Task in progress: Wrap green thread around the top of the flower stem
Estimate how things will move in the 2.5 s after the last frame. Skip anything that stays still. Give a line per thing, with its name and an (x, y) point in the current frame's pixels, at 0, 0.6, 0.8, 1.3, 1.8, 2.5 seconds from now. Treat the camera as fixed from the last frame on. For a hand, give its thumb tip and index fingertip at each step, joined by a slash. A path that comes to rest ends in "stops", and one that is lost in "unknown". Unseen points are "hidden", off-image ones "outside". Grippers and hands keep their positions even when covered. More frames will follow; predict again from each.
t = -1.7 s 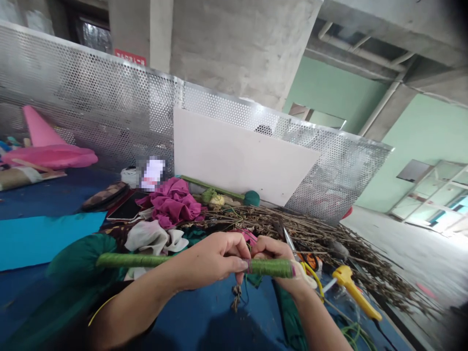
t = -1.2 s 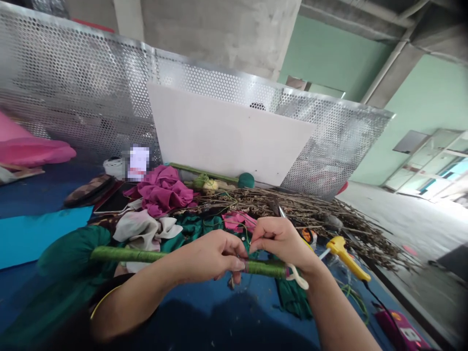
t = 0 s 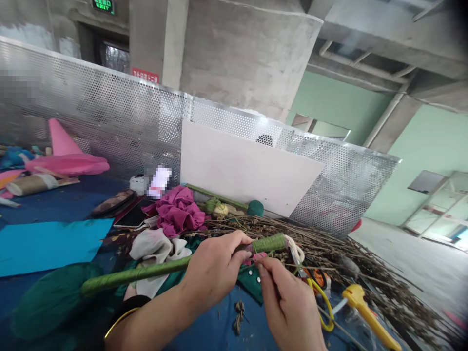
green yarn-wrapped flower stem: (186, 263) (187, 264) (187, 264) (192, 261) (197, 263) (203, 273)
green thread: (254, 250) (257, 256) (256, 258) (254, 262) (254, 269) (290, 265)
left hand: (246, 251)/(251, 248) (247, 254)/(251, 251) (246, 253)/(249, 251) (247, 251)/(249, 254) (250, 257)/(251, 259) (256, 278)/(251, 278)
right hand: (263, 272)/(255, 271) (265, 278)/(257, 293) (263, 280)/(254, 292) (260, 272)/(251, 279) (257, 264)/(247, 271) (259, 266)/(253, 276)

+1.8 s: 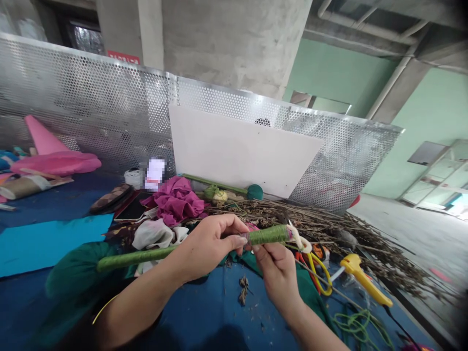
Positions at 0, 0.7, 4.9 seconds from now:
green yarn-wrapped flower stem: (194, 249) (201, 258) hidden
green thread: (252, 250) (287, 243) hidden
left hand: (246, 239)/(248, 240) (254, 258)/(249, 258) unknown

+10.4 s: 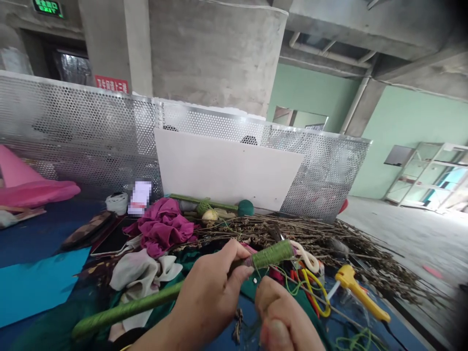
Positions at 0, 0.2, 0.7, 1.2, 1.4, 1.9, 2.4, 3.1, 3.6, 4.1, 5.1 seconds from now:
green yarn-wrapped flower stem: (183, 290) (180, 287) (187, 288) (191, 285) (190, 287) (204, 301) (209, 304) (194, 286) (186, 282) (182, 280) (160, 278)
green thread: (258, 275) (257, 275) (265, 331) (269, 317) (261, 326) (269, 329) (269, 333) (261, 287) (269, 271) (269, 271) (263, 271)
left hand: (244, 266)/(249, 268) (242, 260)/(243, 265) (247, 267)/(246, 274) (247, 261)/(246, 265) (249, 266)/(248, 269) (260, 297)/(257, 300) (263, 310)/(259, 312) (251, 275)/(259, 277) (244, 264)/(252, 264) (241, 261)/(247, 262) (233, 250)/(228, 257)
right hand: (280, 316)/(260, 342) (290, 301)/(274, 339) (272, 255)/(277, 275) (259, 242)/(266, 251) (248, 247)/(254, 254) (260, 252)/(268, 270) (258, 258)/(263, 280) (264, 296)/(276, 316) (257, 289)/(261, 313) (260, 291)/(274, 323) (276, 299)/(268, 291)

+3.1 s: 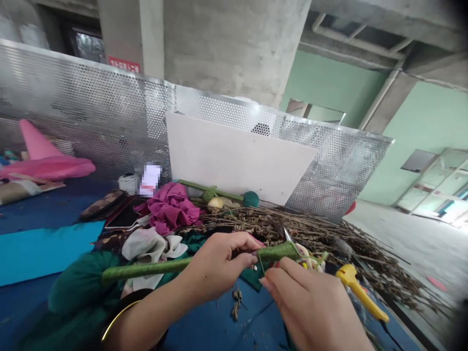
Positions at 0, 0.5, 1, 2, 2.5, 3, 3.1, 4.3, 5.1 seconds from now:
green yarn-wrapped flower stem: (199, 263) (191, 258) (188, 256) (168, 252) (162, 257) (151, 256) (152, 256) (174, 259) (198, 255)
green thread: (263, 271) (272, 258) (272, 257) (266, 257) (308, 267) (276, 281) (276, 282) (260, 267) (267, 267)
left hand: (254, 259)/(261, 262) (248, 248)/(255, 250) (245, 245)/(250, 247) (238, 234)/(232, 241) (240, 242)/(232, 250) (236, 245)/(229, 249) (234, 241)/(227, 246) (241, 243)/(237, 246) (247, 256)/(250, 255)
right hand: (266, 279)/(275, 298) (259, 272)/(261, 295) (261, 275)/(273, 304) (277, 283)/(270, 276) (410, 263)/(331, 238) (351, 313)/(305, 220) (333, 286)/(327, 213) (287, 308)/(259, 328) (288, 283)/(276, 316)

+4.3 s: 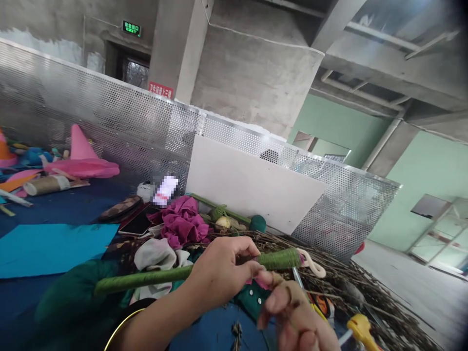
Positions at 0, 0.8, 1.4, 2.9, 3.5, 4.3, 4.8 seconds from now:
green yarn-wrapped flower stem: (196, 272) (215, 272) (220, 270) (225, 301) (232, 300) (208, 273) (217, 275)
green thread: (282, 292) (286, 295) (270, 344) outside (290, 294) (280, 288) (278, 290)
left hand: (260, 266)/(255, 269) (264, 281)/(265, 281) (267, 276)/(268, 274) (269, 328)/(271, 337) (277, 326)/(280, 331) (263, 271)/(272, 267) (266, 285)/(272, 281)
right hand: (311, 338)/outside (308, 315)/(295, 350) (311, 283)/(308, 322) (281, 284)/(279, 303) (309, 300)/(307, 311) (308, 316)/(294, 335) (309, 321)/(291, 341)

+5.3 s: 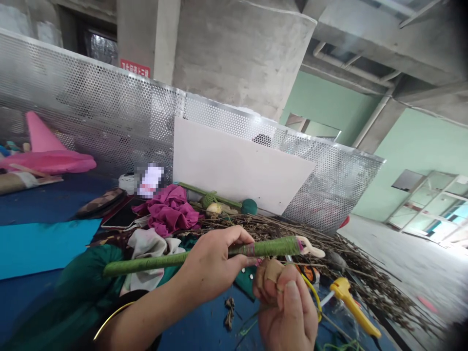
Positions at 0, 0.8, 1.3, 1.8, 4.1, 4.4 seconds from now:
green yarn-wrapped flower stem: (201, 256) (207, 262) (214, 276) (214, 283) (179, 256) (184, 259)
green thread: (266, 278) (275, 306) (265, 318) (269, 323) (262, 270) (250, 255)
left hand: (253, 260)/(254, 253) (256, 269)/(255, 263) (264, 282)/(262, 289) (261, 296)/(261, 308) (238, 234)/(249, 228) (242, 240)/(253, 232)
right hand: (290, 281)/(277, 305) (271, 245)/(280, 259) (265, 237)/(268, 260) (264, 255)/(265, 272) (286, 266)/(280, 247) (240, 269)/(233, 271)

